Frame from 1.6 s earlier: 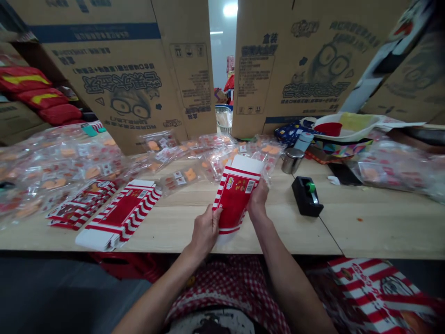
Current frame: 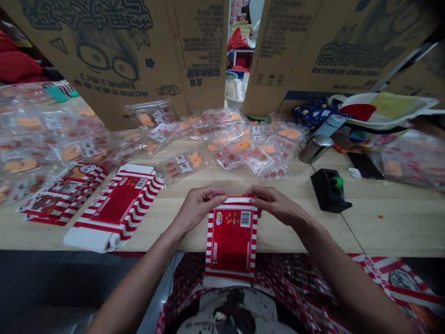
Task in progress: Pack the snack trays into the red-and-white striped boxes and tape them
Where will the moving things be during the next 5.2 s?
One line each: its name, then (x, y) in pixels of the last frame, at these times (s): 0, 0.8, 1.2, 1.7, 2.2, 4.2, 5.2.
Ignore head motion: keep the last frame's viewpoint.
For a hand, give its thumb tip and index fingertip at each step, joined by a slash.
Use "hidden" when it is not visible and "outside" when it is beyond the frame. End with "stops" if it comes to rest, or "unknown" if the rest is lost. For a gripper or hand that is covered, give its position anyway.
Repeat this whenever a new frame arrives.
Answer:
red-and-white striped box: (232, 241) (231, 243) (244, 223) (262, 196) (262, 195) (210, 190) (232, 243)
clear-wrapped snack tray: (260, 159) (260, 159) (260, 159) (260, 159) (260, 159) (271, 156) (273, 179)
left hand: (228, 198)/(227, 194) (228, 216)/(232, 207) unknown
right hand: (249, 202)/(246, 202) (249, 216)/(243, 213) (347, 186)/(343, 180) (347, 189)/(347, 192) (339, 201)/(342, 209) (277, 162)/(278, 163) (307, 161)/(292, 151)

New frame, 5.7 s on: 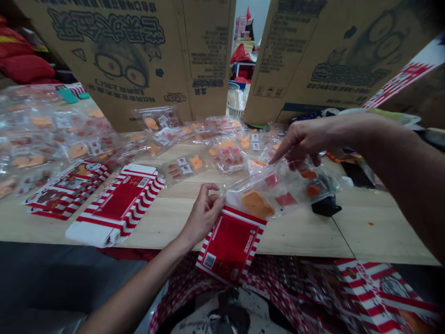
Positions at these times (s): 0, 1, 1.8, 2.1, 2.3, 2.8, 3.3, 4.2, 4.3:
red-and-white striped box: (231, 244) (222, 204) (222, 171) (220, 180) (221, 183) (224, 180) (230, 180) (229, 185) (230, 185)
clear-wrapped snack tray: (280, 192) (225, 171) (221, 161) (220, 167) (221, 172) (224, 169) (232, 167) hidden hidden
left hand: (227, 198)/(221, 191) (210, 176)/(200, 156) (204, 156)/(206, 162) (205, 163)/(206, 161) (205, 169)/(205, 165) (206, 167)/(200, 171) (210, 171)/(211, 170) (225, 177)/(220, 168) (226, 177)/(223, 167)
right hand: (294, 158)/(278, 153) (241, 162)/(226, 163) (245, 156)/(232, 148) (243, 177)/(232, 164) (237, 178)/(237, 179) (244, 177)/(239, 169) (254, 177)/(256, 165) (253, 186)/(240, 173) (249, 182)/(237, 169)

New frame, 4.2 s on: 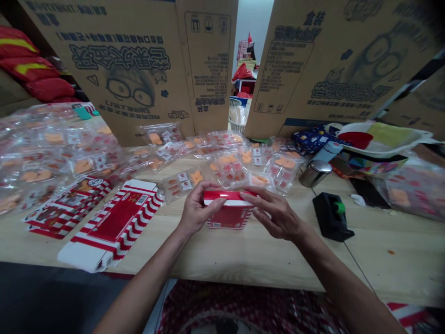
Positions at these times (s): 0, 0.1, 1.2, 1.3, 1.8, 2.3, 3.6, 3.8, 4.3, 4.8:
red-and-white striped box: (228, 209) (229, 209) (222, 272) (221, 273) (220, 274) (218, 277) (250, 220) (244, 218) (250, 217) (243, 222)
black tape dispenser: (332, 216) (332, 216) (332, 216) (332, 216) (332, 216) (332, 216) (360, 228) (367, 229) (390, 230) (354, 245)
left hand: (224, 200)/(219, 190) (225, 200)/(223, 188) (215, 232)/(219, 231) (215, 233)/(218, 232) (209, 236)/(218, 235) (213, 256)/(217, 243) (240, 213)/(244, 211) (239, 212)/(244, 210) (242, 212)/(247, 208) (235, 217)/(240, 220)
right hand: (253, 210)/(239, 196) (250, 206)/(236, 192) (242, 235)/(245, 236) (241, 235)/(244, 235) (241, 242)/(240, 244) (239, 250)/(235, 252) (345, 228)/(347, 235) unknown

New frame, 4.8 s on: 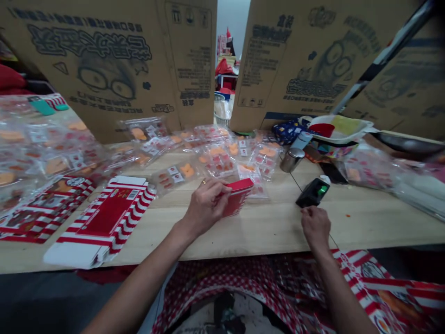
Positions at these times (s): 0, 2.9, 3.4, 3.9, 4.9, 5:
red-and-white striped box: (103, 219) (99, 225) (117, 217) (158, 198) (256, 190) (263, 190)
left hand: (229, 194)/(232, 195) (120, 208)/(100, 208) unknown

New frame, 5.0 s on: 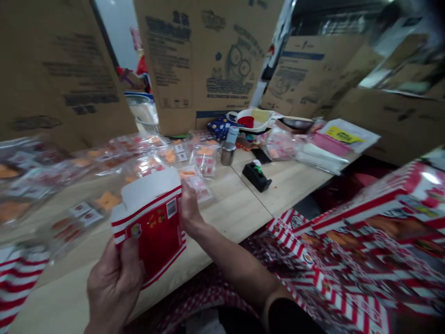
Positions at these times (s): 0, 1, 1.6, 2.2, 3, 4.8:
red-and-white striped box: (153, 230) (162, 288) (157, 295) (162, 290) (156, 308) hidden
left hand: (139, 236)/(141, 226) (128, 240)/(138, 239) (137, 248)/(142, 231) (145, 236)/(151, 226) (138, 255)/(152, 241) unknown

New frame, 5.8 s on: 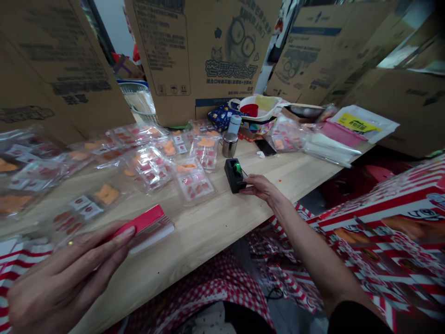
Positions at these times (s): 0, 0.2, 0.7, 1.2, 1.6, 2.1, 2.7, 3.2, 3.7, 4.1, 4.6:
red-and-white striped box: (143, 230) (149, 227) (142, 223) (121, 235) (125, 224) (120, 242) (120, 259) (120, 270) (142, 276) (135, 303) (147, 297)
clear-wrapped snack tray: (193, 181) (193, 181) (193, 181) (193, 181) (193, 181) (193, 181) (190, 180) (191, 174) (169, 160) (166, 195) (168, 200)
left hand: (107, 250)/(123, 234) (118, 250)/(136, 234) (132, 240)/(137, 236) (117, 247)/(110, 241) (112, 242)/(122, 229) (51, 257)/(58, 249) (167, 223)/(164, 221) (98, 218)/(106, 223) (100, 232)/(120, 236) (106, 245)/(123, 254) (109, 251)/(117, 241)
right hand: (242, 181)/(244, 181) (240, 182)/(240, 186) (192, 222)/(185, 217) (117, 235)/(140, 194) (119, 233)/(145, 186) (224, 181)/(224, 165) (188, 211)/(188, 183) (189, 200)/(184, 174) (180, 155)/(182, 153) (167, 175)/(169, 172) (170, 181)/(166, 177)

